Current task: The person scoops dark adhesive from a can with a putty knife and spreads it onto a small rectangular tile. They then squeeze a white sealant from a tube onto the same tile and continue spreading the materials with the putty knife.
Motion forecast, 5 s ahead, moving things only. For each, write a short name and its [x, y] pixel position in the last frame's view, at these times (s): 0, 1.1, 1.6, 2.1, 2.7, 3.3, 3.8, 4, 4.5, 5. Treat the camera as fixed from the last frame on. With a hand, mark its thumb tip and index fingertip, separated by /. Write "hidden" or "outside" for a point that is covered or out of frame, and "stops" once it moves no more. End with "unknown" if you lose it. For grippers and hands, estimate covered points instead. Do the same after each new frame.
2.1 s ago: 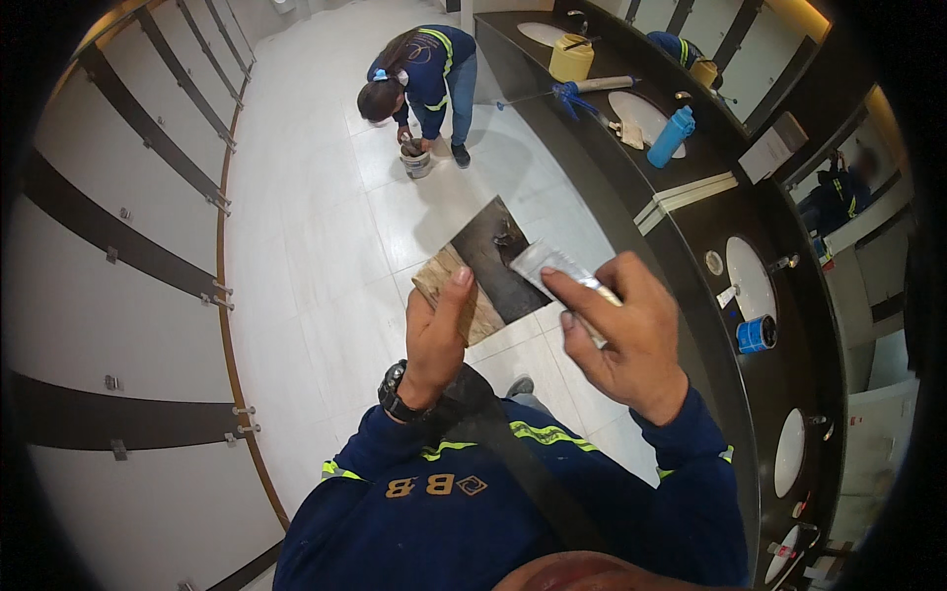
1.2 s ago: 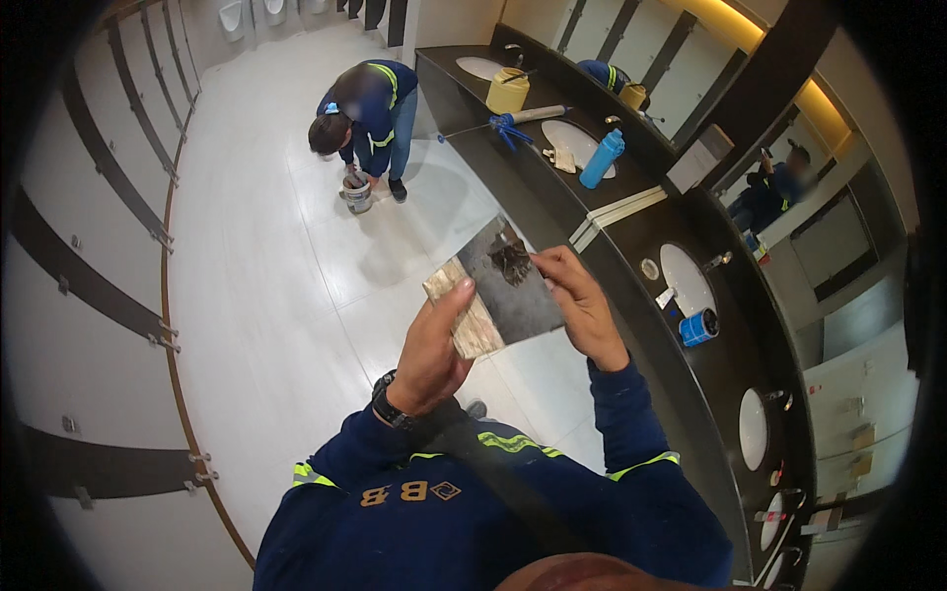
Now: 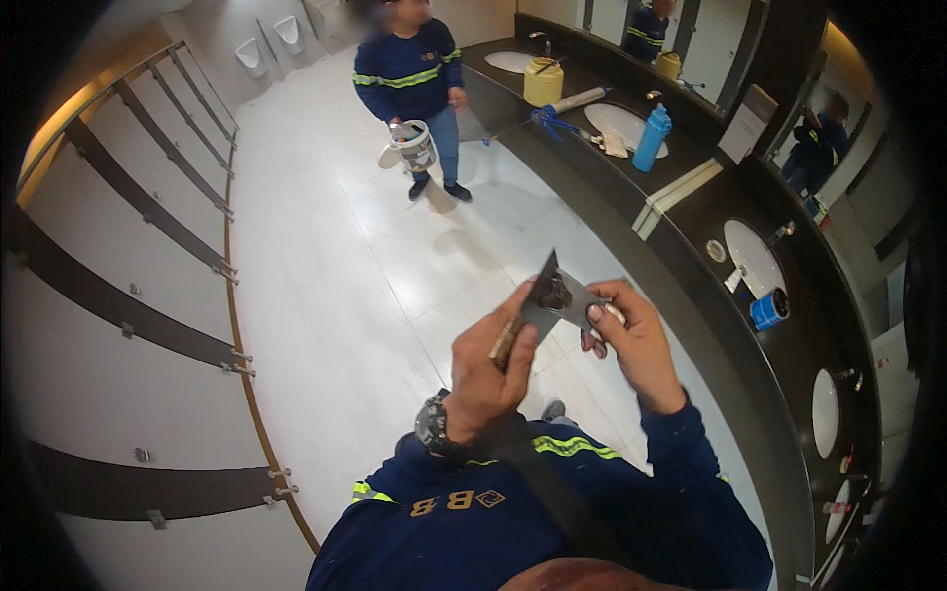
wide metal scraper with wooden grip: [530, 307] [505, 289] [506, 298] [537, 284] [499, 289] [496, 302] [498, 284] [496, 282] stops
narrow putty knife with pale handle: [583, 304] [610, 269] [558, 282] [585, 261] [607, 266] [609, 290] [614, 254] [600, 270] [567, 302] [563, 293]
left hand: [530, 329]/[530, 281] [476, 282]/[487, 268] [490, 297]/[493, 279] [500, 280]/[527, 256] [456, 288]/[480, 265] [455, 295]/[480, 273] [462, 282]/[473, 268] [463, 283]/[477, 269] [482, 307]/[496, 292] [481, 309]/[496, 303]
right hand: [594, 308]/[581, 298] [622, 311]/[599, 267] [581, 318]/[558, 286] [588, 291]/[568, 248] [615, 289]/[605, 261] [613, 300]/[603, 272] [628, 301]/[612, 261] [625, 304]/[604, 266] [584, 304]/[573, 301] [581, 295]/[568, 292]

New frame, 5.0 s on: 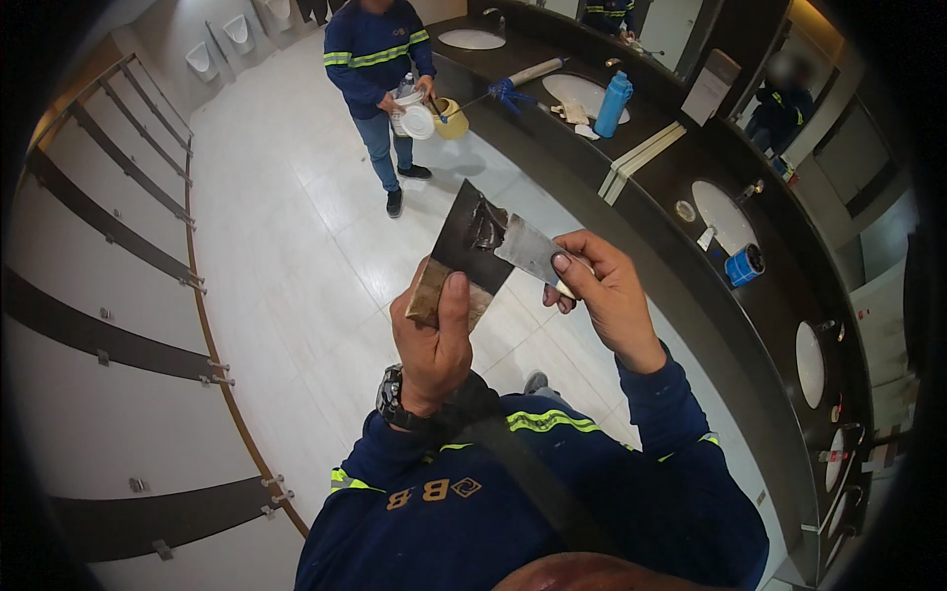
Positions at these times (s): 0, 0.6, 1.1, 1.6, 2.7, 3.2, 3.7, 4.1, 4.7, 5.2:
wide metal scraper with wooden grip: [463, 254] [498, 265] [502, 262] [517, 217] [575, 83] [489, 55] [460, 64] [499, 81] [524, 91] [521, 95]
narrow putty knife with pale handle: [540, 256] [552, 243] [545, 249] [612, 183] [629, 60] [656, 98] [690, 136] [684, 134] stops
left hand: [456, 279]/[471, 272] [497, 291]/[498, 244] [466, 258]/[491, 240] [490, 212]/[502, 195] [559, 65]/[558, 73] [473, 41]/[482, 44] [455, 60]/[456, 62] [495, 77]/[498, 80] [519, 85]/[522, 88] [517, 90]/[521, 92]
right hand: [559, 256]/[545, 255] [578, 239]/[556, 238] [572, 267]/[548, 237] [635, 214]/[617, 184] [651, 74]/[628, 55] [661, 107]/[653, 95] [694, 141]/[691, 134] [685, 143]/[684, 140] stops

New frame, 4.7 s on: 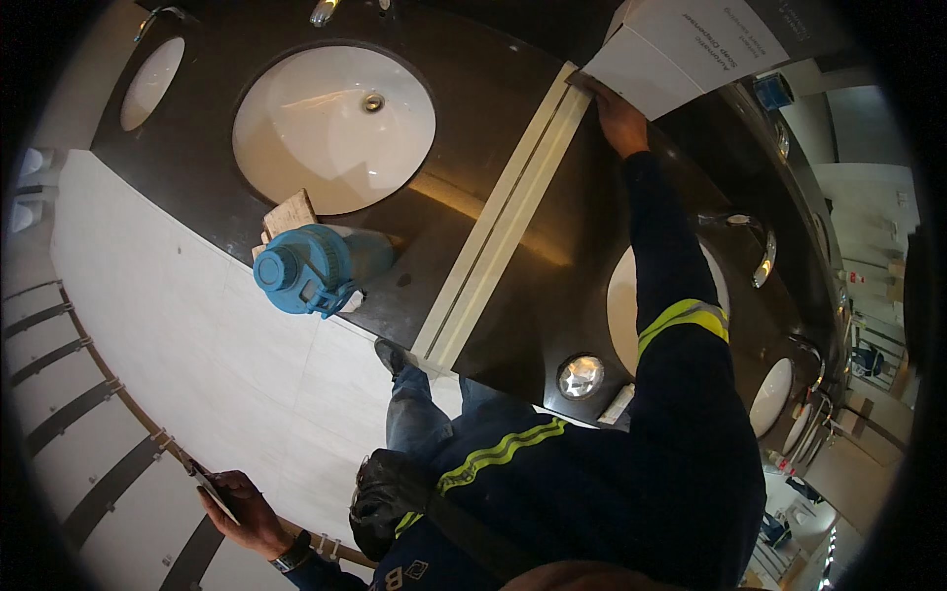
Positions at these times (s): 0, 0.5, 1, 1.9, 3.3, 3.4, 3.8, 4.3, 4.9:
wide metal scraper with wooden grip: [212, 491] [215, 488] [214, 484] [217, 480] [224, 479] [224, 480] stops
narrow putty knife with pale handle: [583, 84] [587, 87] [584, 98] [578, 121] [585, 84] [586, 84] [586, 81] [586, 77] [586, 90]
left hand: [200, 490]/[201, 469] [206, 491]/[206, 470] [206, 487]/[207, 467] [211, 485]/[209, 466] [217, 483]/[219, 470] stops
right hand: [599, 96]/[592, 81] [606, 99]/[598, 86] [596, 110]/[586, 95] [591, 136]/[578, 119] [582, 89]/[591, 80] [584, 89]/[592, 79] [590, 87]/[590, 74] [591, 81]/[590, 70] [590, 97]/[591, 88]

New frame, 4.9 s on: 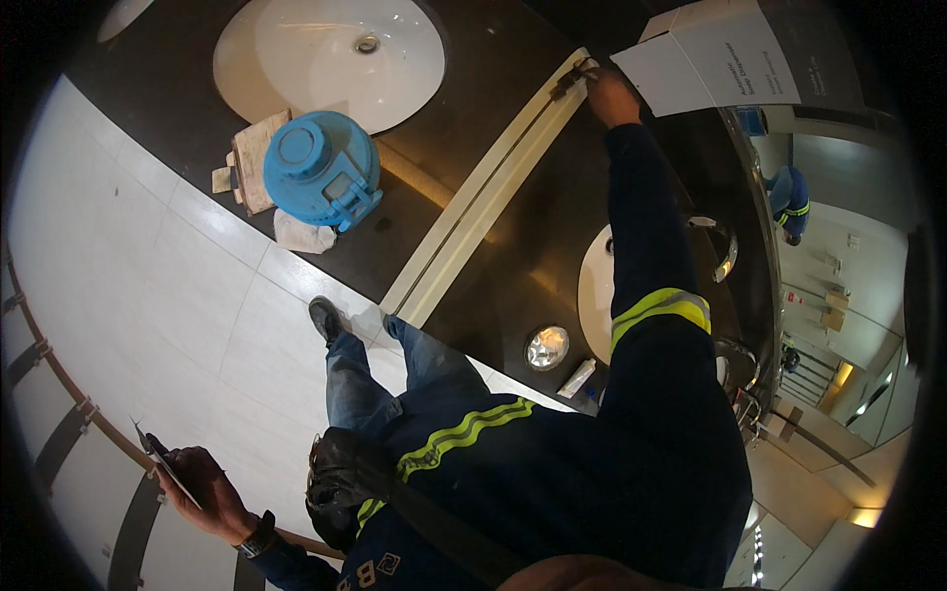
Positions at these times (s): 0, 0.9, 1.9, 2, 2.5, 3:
wide metal scraper with wooden grip: [167, 465] [169, 462] [160, 453] stops
narrow putty knife with pale handle: [587, 72] [568, 92] [589, 119] [581, 119] [555, 118] [571, 96]
left hand: [159, 471]/[161, 453] [161, 466]/[164, 455] [152, 456]/[156, 441] [150, 453]/[156, 442] [148, 458]/[155, 444] [151, 462]/[149, 431]
right hand: [590, 79]/[592, 71] [572, 103]/[566, 87] [605, 119]/[588, 117] [596, 121]/[582, 118] [570, 140]/[560, 122] [579, 113]/[577, 96]

